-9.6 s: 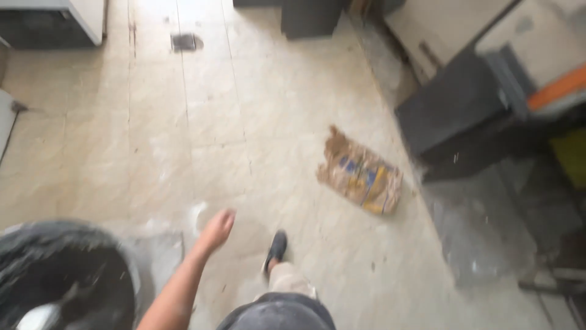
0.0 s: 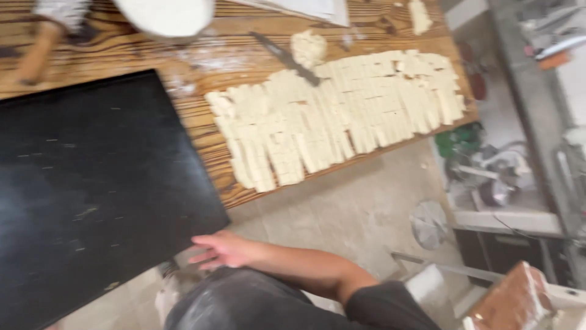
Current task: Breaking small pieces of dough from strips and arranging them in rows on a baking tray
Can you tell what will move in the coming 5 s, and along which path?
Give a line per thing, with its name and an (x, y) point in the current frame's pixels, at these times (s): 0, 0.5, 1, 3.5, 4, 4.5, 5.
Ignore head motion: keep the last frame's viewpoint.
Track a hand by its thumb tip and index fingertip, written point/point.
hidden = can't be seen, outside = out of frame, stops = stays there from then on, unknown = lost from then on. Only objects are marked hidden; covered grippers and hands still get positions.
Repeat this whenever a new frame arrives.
black baking tray: (87, 197) outside stops
clear plastic bag with grease: hidden hidden hidden hidden outside outside (64, 234)
right hand: (194, 238)/(191, 244) (264, 174)/(255, 174) (215, 143)/(211, 143) unknown

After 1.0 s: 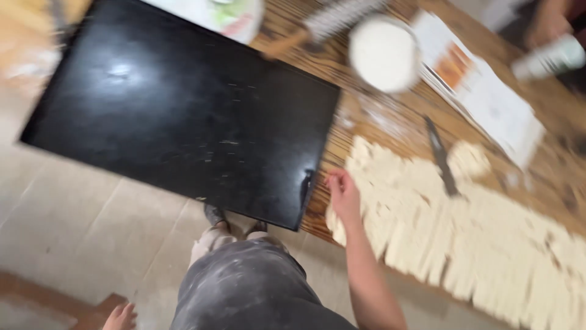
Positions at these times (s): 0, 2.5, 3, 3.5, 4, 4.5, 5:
clear plastic bag with grease: hidden outside outside (96, 199) (201, 155) (303, 148) (242, 83)
right hand: (334, 177)/(332, 174) outside outside (99, 203)/(114, 195) (200, 160)/(201, 139) (305, 153)/(310, 133) (236, 83)/(242, 70)

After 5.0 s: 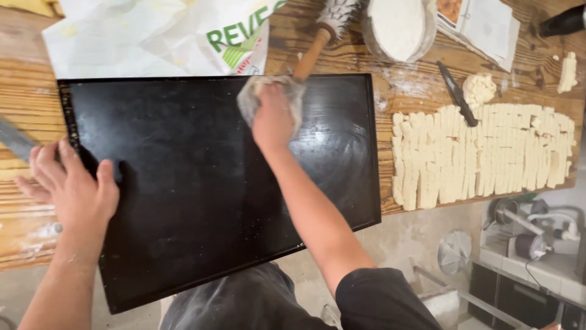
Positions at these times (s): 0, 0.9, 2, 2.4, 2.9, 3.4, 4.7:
clear plastic bag with grease: (270, 105) (155, 257) (219, 244) (312, 130) (300, 163) (266, 232) outside
large black-handled knife: (15, 140) (15, 140) (15, 140) (15, 140) (15, 140) (15, 140) outside
left hand: (106, 158)/(62, 140) (77, 179)/(56, 138) (84, 172)/(67, 140) (81, 172)/(69, 143) (72, 194)/(52, 147) (104, 263)/(103, 248) outside
right hand: (265, 107)/(262, 88) (158, 263)/(127, 265) (228, 254)/(211, 246) (300, 138)/(309, 119) (299, 178)/(306, 153) (265, 230)/(261, 217) (35, 221)/(48, 198)

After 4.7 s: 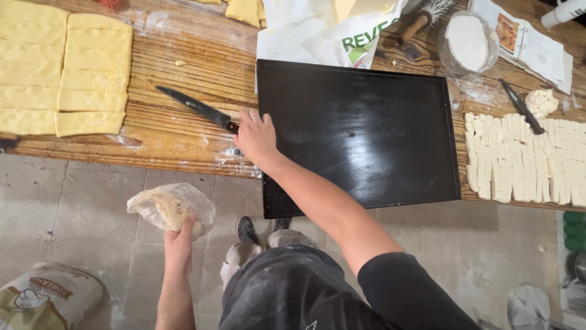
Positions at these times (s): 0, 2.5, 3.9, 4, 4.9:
short dough strip: (472, 172) (472, 172) (492, 126) (492, 131) (446, 207)
right hand: (235, 133)/(243, 121) (503, 170)/(493, 173) (519, 122)/(511, 112) (516, 130)/(511, 115) (465, 194)/(463, 191)

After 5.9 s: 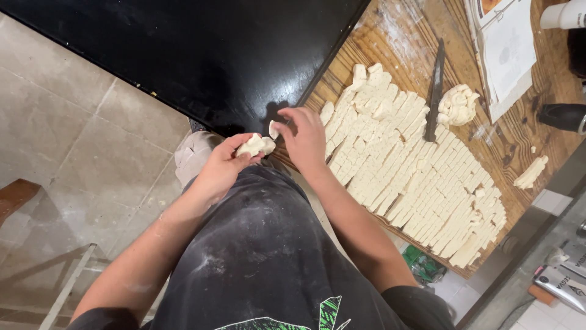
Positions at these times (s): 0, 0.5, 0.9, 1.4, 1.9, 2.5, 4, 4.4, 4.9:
short dough strip: (251, 146) (262, 134) (267, 114) (284, 104) (297, 89) stops
small dough piece: hidden (283, 110) (291, 97) (290, 99) stops
dough strip: (326, 114) (326, 114) (326, 114) (326, 114) (326, 114) (338, 130) (290, 97) (297, 96) (300, 62)
small dough piece: hidden hidden hidden hidden hidden hidden hidden (293, 80) (322, 40)
left hand: (252, 154)/(254, 136) (267, 139)/(257, 129) (269, 123)/(260, 111) (284, 118)/(277, 99) (288, 113)/(280, 98) (315, 148)/(319, 133) (288, 102)/(288, 91) (294, 96)/(296, 87) (296, 78)/(298, 63)
right hand: (272, 125)/(276, 116) (278, 108)/(282, 98) (292, 100)/(291, 95) (283, 108)/(284, 94) (314, 93)/(314, 80) (325, 133)/(329, 120) (314, 66)/(314, 61) (294, 80)/(296, 69) (320, 40)/(325, 30)

